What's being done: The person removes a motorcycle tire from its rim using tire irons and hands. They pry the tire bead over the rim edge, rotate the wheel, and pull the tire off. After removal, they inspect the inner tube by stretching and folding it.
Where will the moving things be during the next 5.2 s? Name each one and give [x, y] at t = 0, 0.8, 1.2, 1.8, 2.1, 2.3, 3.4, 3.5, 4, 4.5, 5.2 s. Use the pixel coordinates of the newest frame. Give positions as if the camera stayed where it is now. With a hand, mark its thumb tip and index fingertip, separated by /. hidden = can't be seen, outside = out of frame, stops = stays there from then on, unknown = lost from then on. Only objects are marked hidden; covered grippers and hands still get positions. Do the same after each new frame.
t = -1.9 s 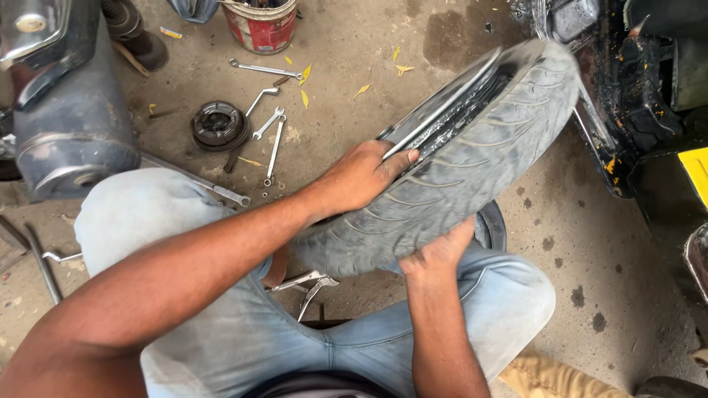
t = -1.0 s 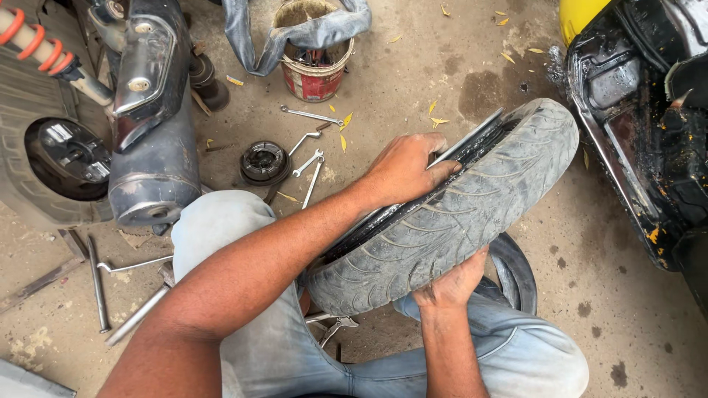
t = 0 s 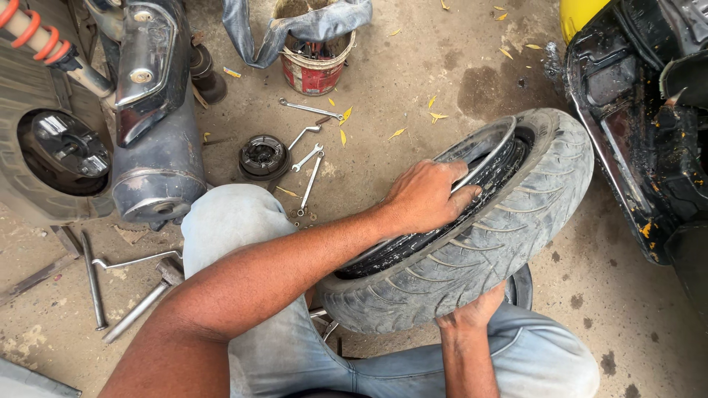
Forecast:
small hammer with slim head and steel handle: hidden hidden hidden [216, 238] [216, 238] [215, 236] [208, 223] [208, 237] [257, 192] [414, 209] [427, 221]
right hand: [502, 257]/[477, 229] [513, 273]/[485, 244] [528, 270]/[502, 241] [546, 278]/[521, 249] [547, 281]/[521, 252] [540, 290]/[515, 260] [511, 277]/[490, 250] [513, 276]/[493, 250] [513, 270]/[491, 244] [517, 269]/[493, 244] [516, 273]/[485, 245]

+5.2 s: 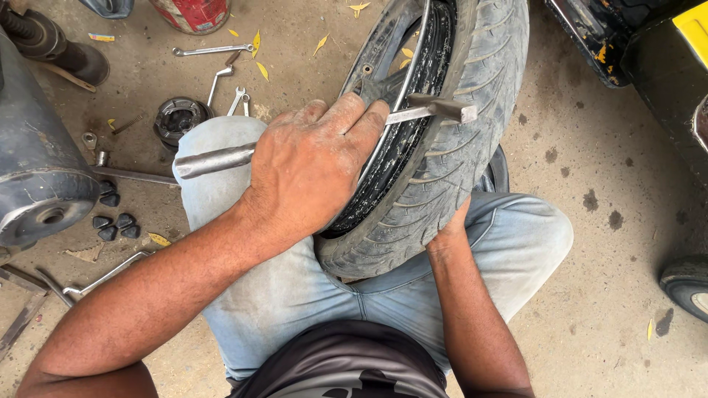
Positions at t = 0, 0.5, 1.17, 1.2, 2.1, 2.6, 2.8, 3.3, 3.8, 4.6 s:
small hammer with slim head and steel handle: [326, 137] [324, 135] [329, 142] [328, 143] [330, 144] [324, 147] [329, 149] [325, 154] [325, 154] hidden
left hand: [363, 142]/[379, 102] [361, 146]/[376, 107] [362, 152]/[377, 114] [362, 152]/[377, 116] [363, 156]/[379, 119] [359, 158]/[375, 125] [363, 160]/[380, 125] [363, 159]/[378, 125] [361, 152]/[362, 126] [213, 215]/[203, 210]

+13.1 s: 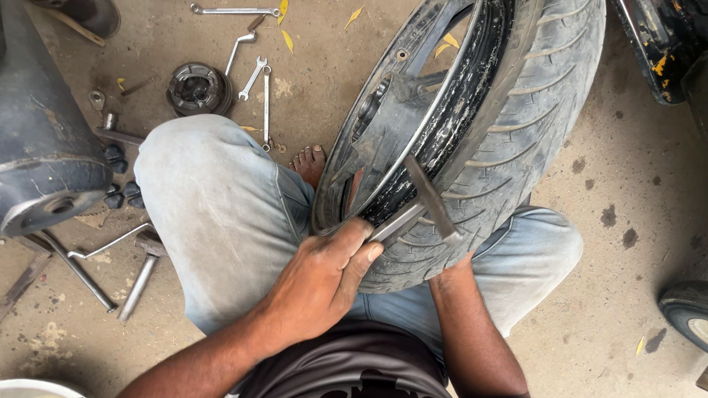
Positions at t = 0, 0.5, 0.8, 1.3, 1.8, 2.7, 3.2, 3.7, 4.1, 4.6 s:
small hammer with slim head and steel handle: [374, 238] [374, 231] [373, 237] [379, 226] [392, 207] [136, 201] hidden hidden hidden hidden
left hand: [382, 239]/[378, 235] [383, 238]/[378, 234] [381, 240]/[377, 236] [383, 232]/[382, 229] [395, 219]/[390, 215] [149, 206]/[151, 220] [202, 214]/[192, 201] [393, 134]/[386, 109] [365, 136]/[361, 126] [356, 24]/[327, 16]

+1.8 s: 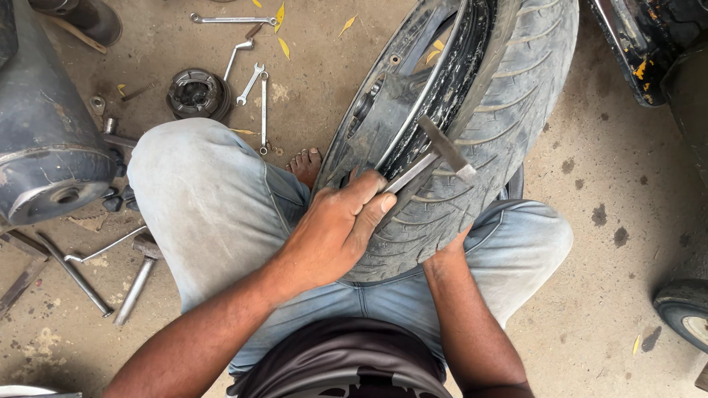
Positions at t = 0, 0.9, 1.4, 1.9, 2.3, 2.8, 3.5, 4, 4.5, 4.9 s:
small hammer with slim head and steel handle: [384, 193] [136, 194] hidden hidden hidden hidden hidden hidden hidden hidden
left hand: [386, 204]/[383, 201] [149, 199]/[151, 213] [199, 214]/[189, 202] [383, 124]/[376, 101] [357, 129]/[353, 121] [347, 24]/[318, 17] outside outside outside [445, 55]/[439, 46]
right hand: [467, 184]/[430, 161] [467, 181]/[434, 157] [458, 175]/[425, 153] [426, 161]/[394, 140] [493, 103]/[437, 71] [439, 84]/[371, 48] [398, 73]/[327, 44] [426, 78]/[318, 73] [374, 116]/[343, 91] [450, 140]/[421, 105]

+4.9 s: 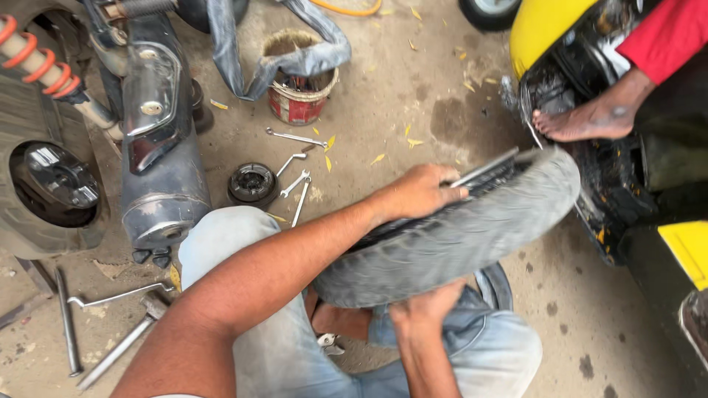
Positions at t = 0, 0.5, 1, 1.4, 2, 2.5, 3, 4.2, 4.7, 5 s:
left hand: [460, 194]/[455, 188] [390, 142]/[378, 128] [403, 126]/[388, 119] [408, 123]/[392, 116] [414, 127]/[398, 120] [416, 128]/[400, 122] [419, 131]/[402, 124] [421, 132]/[403, 125] [467, 189]/[447, 182] [441, 149]/[424, 137]
right hand: [462, 253]/[439, 224] [421, 226]/[382, 214] [504, 166]/[457, 131] [388, 213]/[363, 200] [421, 199]/[390, 185] [415, 205]/[391, 178] [422, 202]/[398, 175] [393, 222]/[376, 192] [538, 241]/[512, 186] [435, 226]/[401, 199]

